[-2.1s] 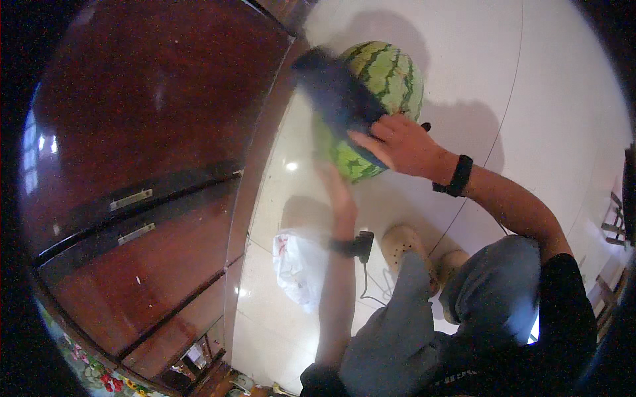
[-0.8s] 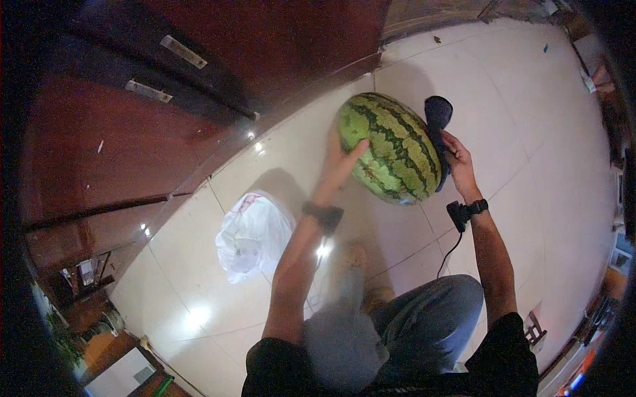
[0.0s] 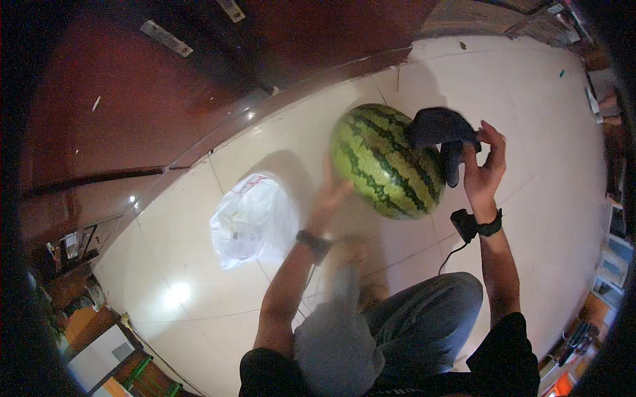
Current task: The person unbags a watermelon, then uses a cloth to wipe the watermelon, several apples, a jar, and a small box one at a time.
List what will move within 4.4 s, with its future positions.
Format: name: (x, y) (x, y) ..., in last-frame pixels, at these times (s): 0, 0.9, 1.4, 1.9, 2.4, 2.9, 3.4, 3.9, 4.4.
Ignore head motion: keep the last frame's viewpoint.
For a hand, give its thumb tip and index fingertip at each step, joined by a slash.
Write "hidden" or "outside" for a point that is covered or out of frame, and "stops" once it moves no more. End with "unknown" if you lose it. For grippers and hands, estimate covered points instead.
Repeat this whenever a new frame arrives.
striped green watermelon: (388, 161) (380, 167) (361, 167) (376, 173) (380, 179) (377, 209) (379, 224) (376, 223) (369, 206)
dark blue-grey cloth: (444, 134) (414, 166) (384, 166) (393, 145) (398, 152) (421, 170) (435, 195) (441, 205) (433, 173)
left hand: (352, 182)/(327, 149) (354, 170)/(331, 141) (328, 191)/(308, 168) (318, 161)/(311, 144) (340, 179)/(333, 158) (330, 224)/(318, 210) (324, 228)/(309, 204) (306, 214)/(312, 203) (304, 214)/(314, 204)
right hand: (461, 148)/(473, 124) (431, 198)/(431, 179) (380, 204)/(372, 179) (385, 177)/(382, 148) (400, 156)/(392, 139) (429, 176)/(418, 165) (448, 209)/(433, 194) (442, 209)/(432, 203) (445, 186)/(433, 181)

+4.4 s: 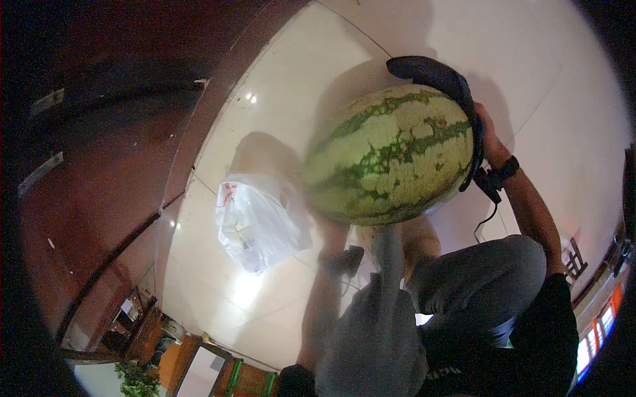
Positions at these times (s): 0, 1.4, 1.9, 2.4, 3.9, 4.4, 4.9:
striped green watermelon: (389, 155) (382, 109) stops
dark blue-grey cloth: (455, 91) (498, 40) (569, 81) hidden hidden hidden hidden
white plastic bag: (260, 221) (247, 220) (220, 108) (210, 160) hidden hidden hidden
left hand: (316, 191)/(326, 172) (278, 214)/(253, 200) (343, 119)/(319, 87) (359, 138)/(342, 88) unknown
right hand: (475, 106)/(458, 102) (521, 53)/(496, 40) (539, 41)/(534, 14) unknown

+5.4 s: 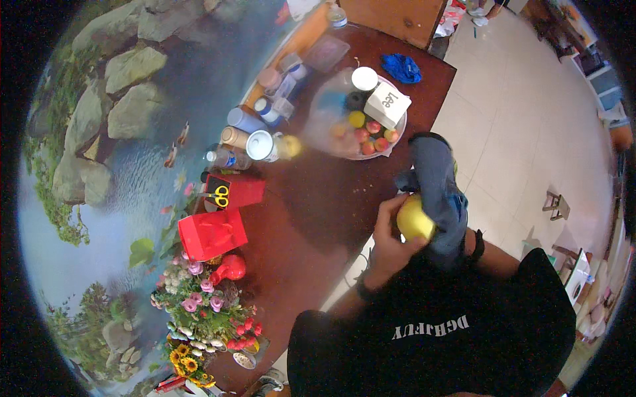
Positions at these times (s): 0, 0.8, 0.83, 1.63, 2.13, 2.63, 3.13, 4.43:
dark blue-grey cloth: (439, 194) (464, 167) (467, 166) (503, 151) (504, 150) (493, 137) (469, 118) (384, 195)
yellow apple: (416, 218) (451, 177) (452, 177) (349, 136) (349, 132) (345, 137) stops
small red-yellow apple: (362, 135) hidden hidden hidden hidden (366, 136) (366, 135) (390, 222)
left hand: (425, 232)/(408, 200) (456, 208)/(422, 168) (454, 207)/(421, 167) (357, 137)/(345, 127) (356, 137)/(346, 128) (371, 130)/(367, 126) (368, 140)/(355, 132) (394, 230)/(379, 210)
right hand: (424, 210)/(415, 191) (439, 177)/(441, 147) (440, 173)/(443, 144) (498, 165)/(494, 150) (498, 167)/(494, 153) (497, 161)/(492, 147) (474, 142)/(464, 123) (380, 230)/(353, 201)

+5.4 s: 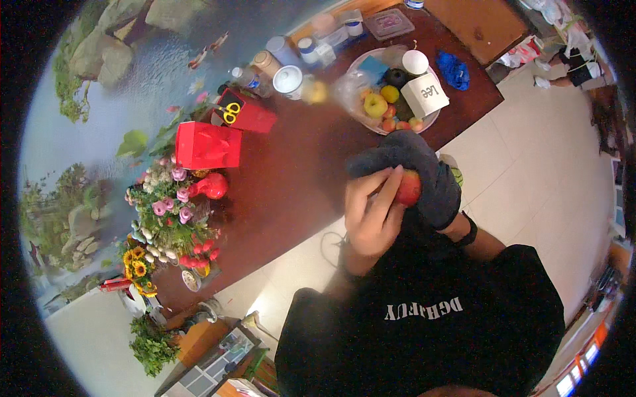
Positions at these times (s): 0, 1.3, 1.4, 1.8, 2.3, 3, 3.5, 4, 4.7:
dark blue-grey cloth: (422, 171) (351, 210) (351, 226) (306, 213) (341, 205) (341, 215) (430, 195) (475, 223) (478, 221)
small red-yellow apple: (405, 187) (384, 238) (387, 238) (327, 224) (322, 221) (344, 232) (340, 162) (398, 117) hidden
left hand: (397, 199)/(393, 170) (372, 243)/(366, 221) (374, 247)/(366, 221) (342, 235)/(297, 228) (322, 238)/(291, 221) (330, 246)/(322, 218) (354, 165)/(340, 150) (405, 125)/(401, 113) (390, 102)/(382, 95)
right hand: (397, 182)/(389, 155) (348, 243)/(328, 219) (345, 245)/(326, 222) (314, 248)/(293, 215) (327, 234)/(305, 208) (326, 239)/(307, 214) (411, 197)/(419, 172) (450, 220)/(456, 214) (451, 221)/(460, 213)

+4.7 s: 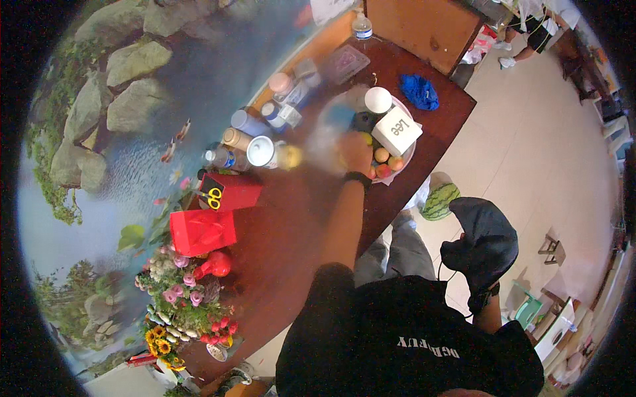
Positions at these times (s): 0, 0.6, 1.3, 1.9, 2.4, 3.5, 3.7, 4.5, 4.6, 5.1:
dark blue-grey cloth: (482, 241) (477, 239) (413, 227) (370, 269) (379, 272) hidden hidden hidden hidden hidden
green-yellow citrus fruit: (365, 139) (360, 137) (346, 245) (349, 292) (352, 292) (363, 142) (364, 144) (364, 142) stops
left hand: (369, 144)/(360, 139) (371, 142)/(354, 135) (372, 250)/(340, 203) (367, 284)/(350, 257) (368, 289)/(355, 260) (373, 151)/(355, 133) (369, 153)/(360, 133) (368, 136)/(366, 123) (368, 137)/(365, 123) (356, 142)/(333, 122)
right hand: (455, 250)/(462, 238) (450, 250)/(456, 237) (387, 251)/(383, 225) (351, 287)/(337, 255) (352, 297)/(347, 258) unknown

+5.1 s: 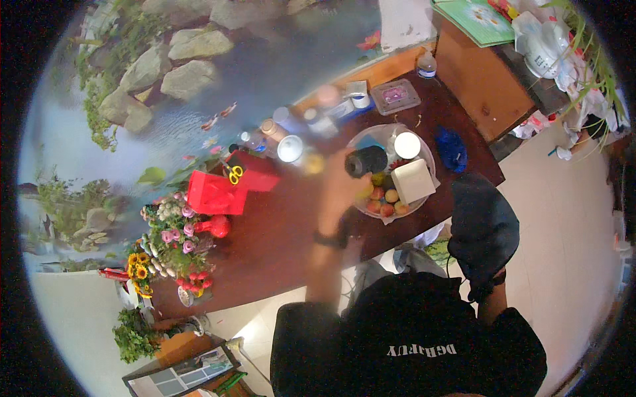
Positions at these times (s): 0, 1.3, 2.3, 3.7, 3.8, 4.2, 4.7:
black cup: (367, 161) (372, 243) (392, 158) hidden hidden hidden (359, 173)
clear snack jar with lid: (405, 145) (405, 145) (405, 145) (407, 141) (404, 138) (398, 182) (337, 248)
left hand: (368, 177)/(355, 152) (387, 261)/(354, 234) (389, 167)/(385, 150) (416, 153)/(406, 133) (411, 147)/(400, 128) (373, 196)/(365, 166) (327, 273)/(322, 205)

